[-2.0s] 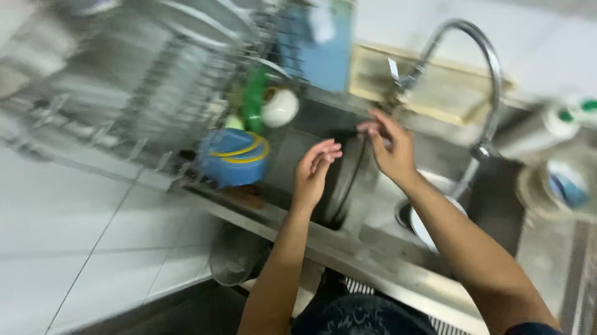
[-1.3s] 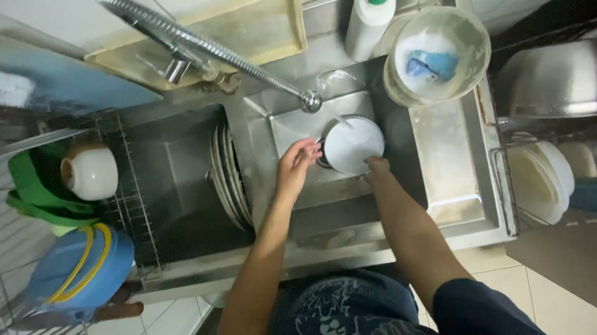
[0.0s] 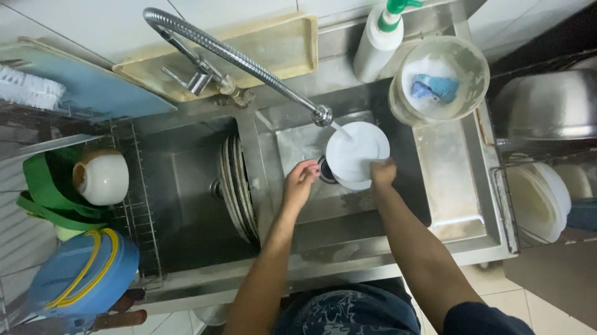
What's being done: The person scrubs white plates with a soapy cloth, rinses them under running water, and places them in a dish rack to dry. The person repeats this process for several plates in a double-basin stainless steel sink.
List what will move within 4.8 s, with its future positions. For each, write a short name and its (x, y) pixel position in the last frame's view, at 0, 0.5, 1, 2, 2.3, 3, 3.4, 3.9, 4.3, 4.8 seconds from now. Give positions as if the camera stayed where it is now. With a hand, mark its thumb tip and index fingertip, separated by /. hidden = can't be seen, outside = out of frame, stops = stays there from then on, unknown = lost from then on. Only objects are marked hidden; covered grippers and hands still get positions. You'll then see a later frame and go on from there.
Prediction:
white plate: (357, 152) (358, 130) (356, 135) (348, 143) (343, 130) (352, 133) (353, 140) (331, 155) (337, 134) (340, 142)
left hand: (313, 172)/(314, 161) (356, 143)/(343, 122) (339, 157)/(335, 129) (321, 128)/(332, 129) (309, 129)/(320, 123) (314, 131)/(320, 126) (302, 135)/(310, 129) (294, 130)/(316, 144) (306, 137)/(305, 129) (308, 144)/(308, 140)
right hand: (374, 163)/(386, 158) (365, 151)/(381, 141) (372, 153)/(381, 140) (370, 153)/(352, 143) (385, 138)/(377, 118) (364, 134)/(375, 121) (368, 140)/(376, 127) (348, 156)/(345, 154) (384, 143)/(363, 138) (357, 142)/(366, 133)

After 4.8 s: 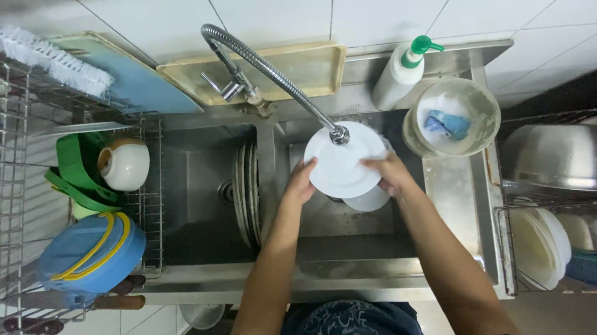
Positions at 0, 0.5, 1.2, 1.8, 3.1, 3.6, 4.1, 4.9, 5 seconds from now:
white plate: (345, 159) (344, 161) (290, 155) outside outside hidden hidden hidden hidden
white plate: (368, 199) (368, 199) (368, 199) (368, 199) (368, 199) (368, 199) (372, 180) stops
left hand: (315, 157)/(315, 153) (304, 157)/(302, 150) (241, 180)/(236, 165) (113, 272)/(109, 253) (146, 250)/(141, 233) (283, 195)/(285, 181) (317, 189)/(320, 180) (311, 195)/(313, 183) (311, 196)/(313, 185)
right hand: (361, 160)/(370, 154) (364, 165)/(361, 155) (319, 155)/(307, 152) (11, 187)/outside (132, 188)/(112, 183) (363, 197)/(361, 192) (375, 196)/(381, 201) (369, 200)/(384, 202) (373, 197)/(384, 200)

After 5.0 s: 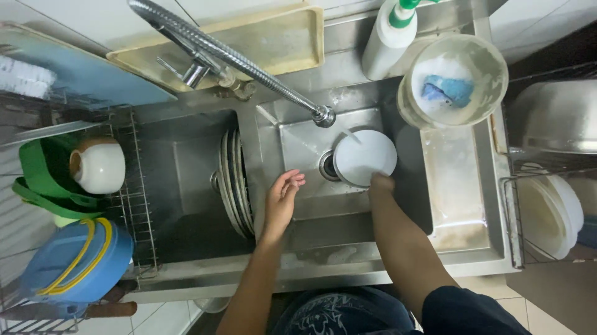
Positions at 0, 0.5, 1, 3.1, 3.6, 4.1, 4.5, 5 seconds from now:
white plate: (365, 158) (356, 146) (332, 151) (322, 142) (335, 134) (321, 133) (334, 135) (323, 159)
left hand: (296, 184)/(298, 172) (297, 184)/(297, 170) (300, 144)/(306, 144) (285, 124)/(309, 129) (304, 123)/(311, 121) (288, 126)/(290, 117) (294, 129)/(298, 123) (284, 141)/(302, 149)
right hand: (369, 175)/(381, 176) (374, 160)/(385, 152) (353, 161)/(370, 144) (349, 148)/(341, 131) (346, 154)/(323, 147) (352, 129)/(358, 115) (347, 142)/(364, 120) (341, 167)/(346, 150)

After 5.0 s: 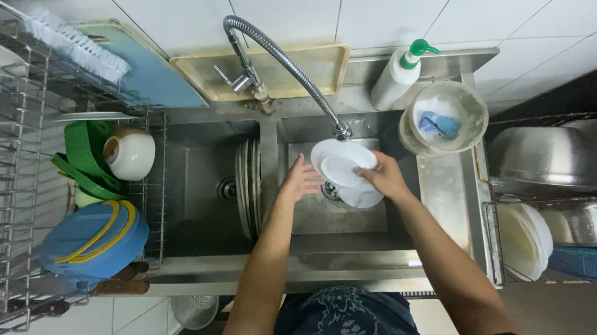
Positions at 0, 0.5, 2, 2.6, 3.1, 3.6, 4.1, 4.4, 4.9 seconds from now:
white plate: (344, 163) (342, 155) (342, 161) (313, 168) outside outside outside outside outside
left hand: (301, 152)/(314, 163) (317, 149)/(321, 148) (278, 164)/(283, 156) (249, 184)/(249, 169) (147, 263)/(137, 243) (119, 325)/(124, 296) (116, 304)/(122, 278) (117, 288)/(121, 265) (209, 224)/(208, 206)
right hand: (354, 175)/(359, 161) (372, 165)/(361, 160) (358, 162)/(366, 152) (336, 164)/(327, 157) (88, 197)/(40, 202) outside (14, 176)/outside (13, 193)/(3, 184) (255, 181)/(246, 177)

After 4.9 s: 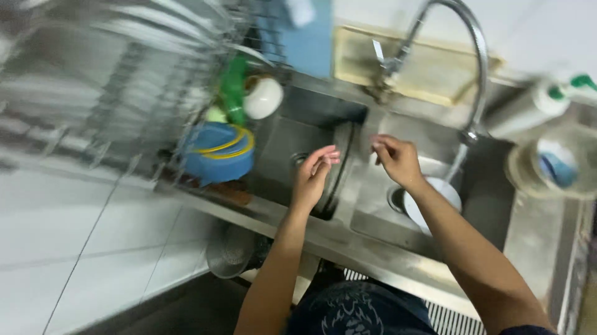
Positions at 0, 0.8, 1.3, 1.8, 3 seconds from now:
white plate: (433, 204) (430, 209) (424, 209) (420, 211) (452, 178)
left hand: (328, 161)/(332, 147) (400, 188)/(406, 182) (391, 191)/(394, 185) (389, 191)/(394, 184) (467, 197)/(484, 179)
right hand: (377, 145)/(370, 139) (432, 224)/(435, 232) (428, 222)/(431, 233) (421, 229)/(424, 241) (467, 199)/(475, 195)

